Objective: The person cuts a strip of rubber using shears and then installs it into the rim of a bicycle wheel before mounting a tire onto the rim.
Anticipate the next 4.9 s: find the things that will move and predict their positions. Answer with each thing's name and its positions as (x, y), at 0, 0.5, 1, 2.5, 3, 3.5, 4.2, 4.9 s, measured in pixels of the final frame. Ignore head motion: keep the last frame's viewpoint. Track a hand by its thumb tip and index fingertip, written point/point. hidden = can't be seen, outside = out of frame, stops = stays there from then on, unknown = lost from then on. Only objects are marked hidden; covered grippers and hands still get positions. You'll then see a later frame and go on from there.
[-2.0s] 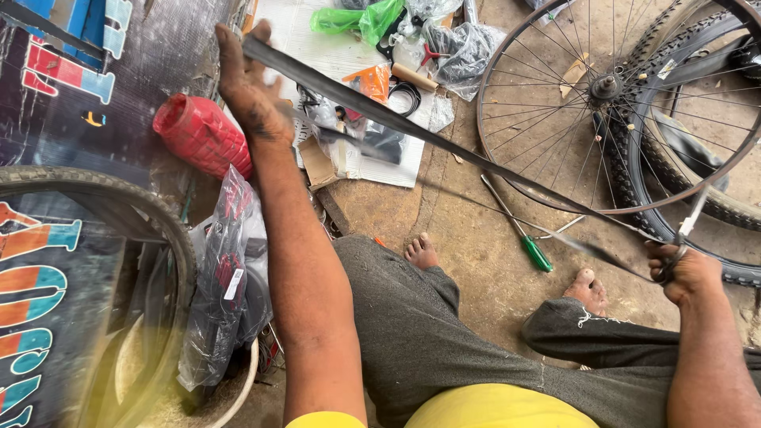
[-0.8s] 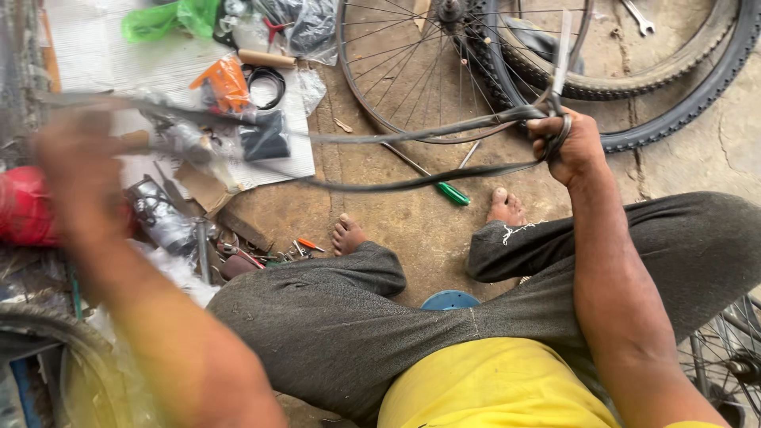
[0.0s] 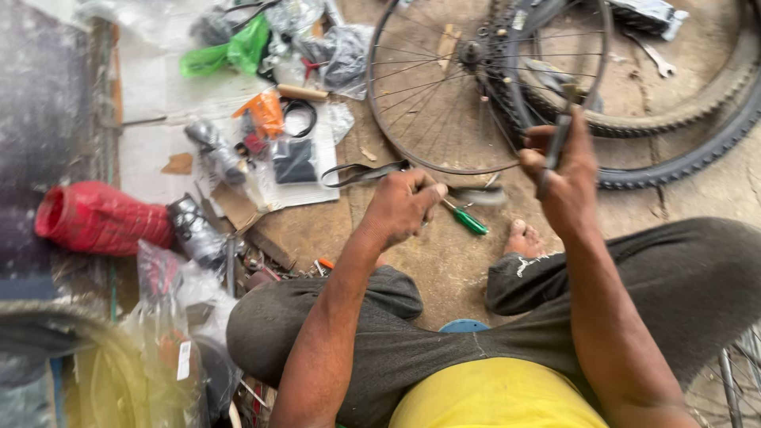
long black rubber strip: (386, 172) (394, 168) (384, 185) (388, 185) (391, 192) (384, 196) (383, 189) (317, 235)
large metal shears: (559, 140) (426, 240) (422, 234) (415, 237) (408, 253) (474, 201) (431, 270) (409, 264)
left hand: (443, 190)/(439, 198) (367, 166)/(368, 151) (378, 197)/(373, 191) (370, 193)/(362, 166) (366, 205)/(371, 179) (356, 170)/(353, 166) (288, 135)/(355, 132) (185, 143)/(225, 137)
right hand: (527, 154)/(555, 108) (446, 299)/(421, 257) (429, 302)/(424, 231) (433, 305)/(418, 241) (423, 325)/(414, 278) (455, 219)/(470, 209) (446, 293)/(441, 287) (386, 245)/(375, 224)

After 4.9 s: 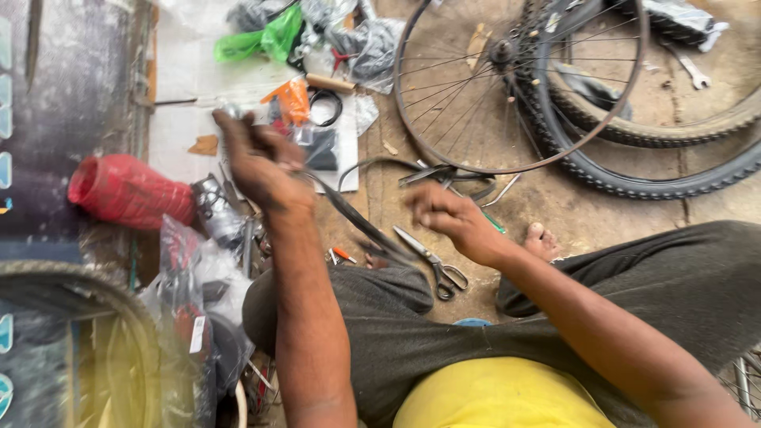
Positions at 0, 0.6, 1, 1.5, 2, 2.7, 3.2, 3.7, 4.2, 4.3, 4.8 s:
long black rubber strip: (351, 214) (519, 153) (661, 173) (698, 169) (570, 195) (520, 182) (505, 132) (415, 121) (449, 132) (445, 110) (458, 133)
spoked bicycle wheel without tire: (511, 55) (511, 55) (509, 41) (528, 22) (501, 90) (485, 181) (487, 187) (466, 213) (454, 172) (442, 141) (442, 160)
left hand: (236, 114)/(272, 112) (349, 121)/(348, 128) (504, 170)/(498, 157) (528, 144)/(522, 145) (453, 71)/(408, 75) (502, 134)/(498, 98) (465, 134)/(456, 125) (332, 117)/(336, 89) (350, 105)/(332, 85) (341, 61)/(319, 47) (341, 132)/(329, 128)
right hand: (417, 230)/(407, 209) (699, 143)/(701, 120) outside outside (653, 213)/(657, 183) (519, 169)/(521, 153) (555, 173)/(540, 122) (521, 121)/(541, 131) (552, 136)/(570, 134) (550, 122)/(561, 120) (588, 95)/(577, 71)

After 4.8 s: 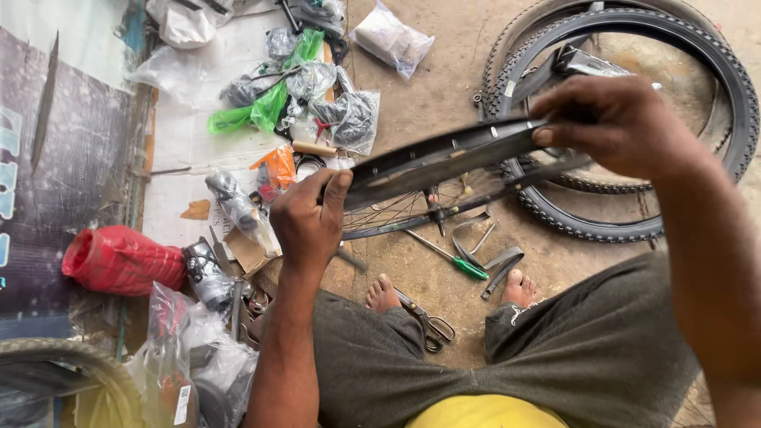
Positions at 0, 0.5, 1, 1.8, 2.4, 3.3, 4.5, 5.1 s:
long black rubber strip: (446, 169) (440, 164) (435, 174) (410, 154) (415, 144) (389, 83) (433, 219) (461, 250)
spoked bicycle wheel without tire: (434, 184) (435, 189) (437, 192) (425, 182) (421, 179) (394, 177) (424, 147) (447, 180)
left hand: (349, 171)/(337, 170) (339, 166)/(328, 179) (318, 166)/(304, 195) (267, 169)/(272, 198) (255, 173)/(266, 192) (248, 228)/(254, 226) unknown
right hand: (546, 135)/(535, 118) (543, 138)/(544, 134) (549, 154)/(542, 153) (563, 147)/(559, 135) (585, 137)/(581, 156) (534, 161)/(517, 177) (450, 284)/(444, 291) (463, 239)/(460, 258)

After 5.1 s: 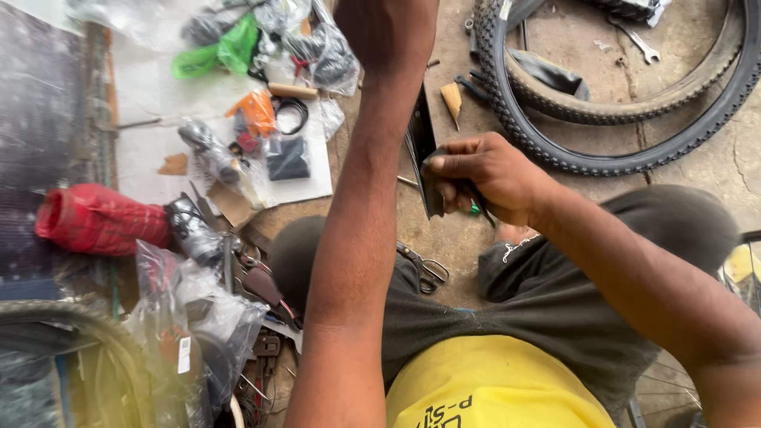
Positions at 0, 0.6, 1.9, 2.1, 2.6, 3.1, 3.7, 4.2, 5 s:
long black rubber strip: (435, 178) (401, 91) (427, 43) (410, 62) (410, 77) (442, 162) (454, 177) (443, 85) (378, 95)
spoked bicycle wheel without tire: (419, 101) (402, 70) (420, 66) (416, 63) (404, 73) (302, 96) outside outside outside
left hand: outside/(401, 0) (394, 33)/(392, 38) (425, 55)/(414, 79) (413, 30)/(405, 59) (407, 91)/(395, 109) (227, 120)/(199, 101) (509, 30)/(531, 7) (545, 98)/(561, 87) (414, 167)/(414, 169)
right hand: (436, 164)/(433, 185) (405, 183)/(409, 202) (437, 87)/(429, 110) (436, 98)/(426, 120) (430, 95)/(422, 118) (477, 122)/(475, 142) (446, 292)/(458, 286) (481, 265)/(460, 262) (461, 148)/(461, 156)

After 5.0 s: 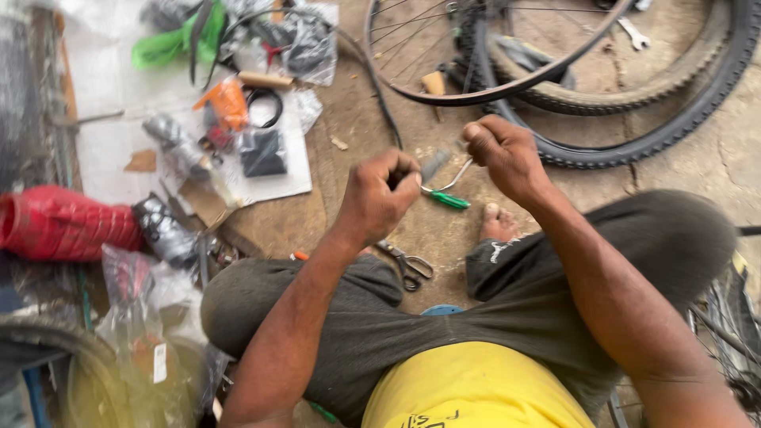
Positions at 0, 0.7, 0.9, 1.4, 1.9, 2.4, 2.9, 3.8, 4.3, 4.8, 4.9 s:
long black rubber strip: (380, 101) (335, 55) (318, 28) (328, 46) (344, 59) (365, 62) (389, 96) (394, 99) (394, 99) (385, 100) (375, 92)
large metal shears: (402, 262) (411, 253) (414, 247) (436, 207) (422, 201) (470, 160) (482, 129) (489, 119) (488, 119) (446, 193) (430, 200)
left hand: (418, 179)/(418, 181) (364, 138)/(363, 137) (351, 131)/(350, 128) (297, 114)/(299, 113) (366, 144)/(369, 143) (371, 139)/(374, 124) (432, 181)/(440, 182) (442, 189)/(448, 181) (445, 192)/(451, 184) (389, 158)/(391, 148) (381, 154)/(382, 144)
right hand: (465, 153)/(465, 161) (418, 272)/(415, 258) (430, 266)/(415, 250) (461, 244)/(438, 202) (453, 273)/(429, 210) (460, 222)/(461, 190) (462, 192)/(460, 154) (455, 191)/(471, 140) (457, 191)/(471, 139) (439, 252)/(439, 191) (437, 271)/(435, 199)

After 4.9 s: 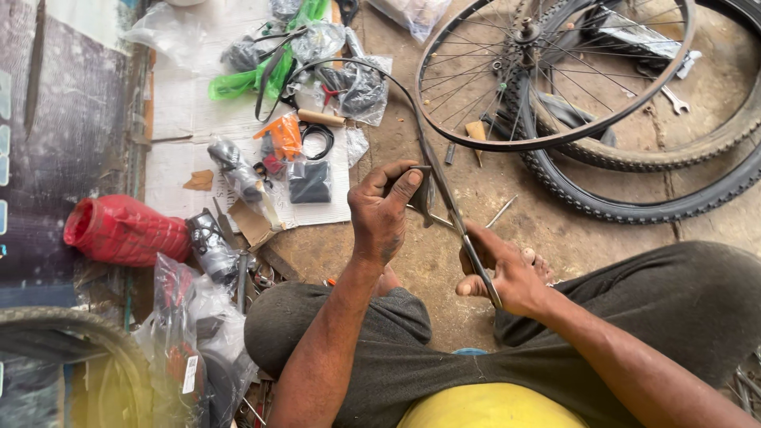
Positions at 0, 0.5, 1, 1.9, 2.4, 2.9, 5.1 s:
long black rubber strip: (416, 119) (411, 120) (420, 141) (476, 157) (438, 157) (430, 146) (522, 217)
large metal shears: (458, 224) (456, 226) (511, 176) (513, 197) (465, 251) (467, 246) hidden
left hand: (416, 176)/(417, 167) (417, 176)/(417, 167) (474, 228)/(475, 218) (475, 229)/(468, 216) (432, 202)/(433, 193) (441, 210)/(442, 203) (385, 217)/(379, 206)
right hand: (460, 293)/(460, 223) (465, 302)/(459, 227) (475, 241)/(491, 195) (483, 260)/(520, 183) (470, 329)/(470, 241) (475, 322)/(467, 235) unknown

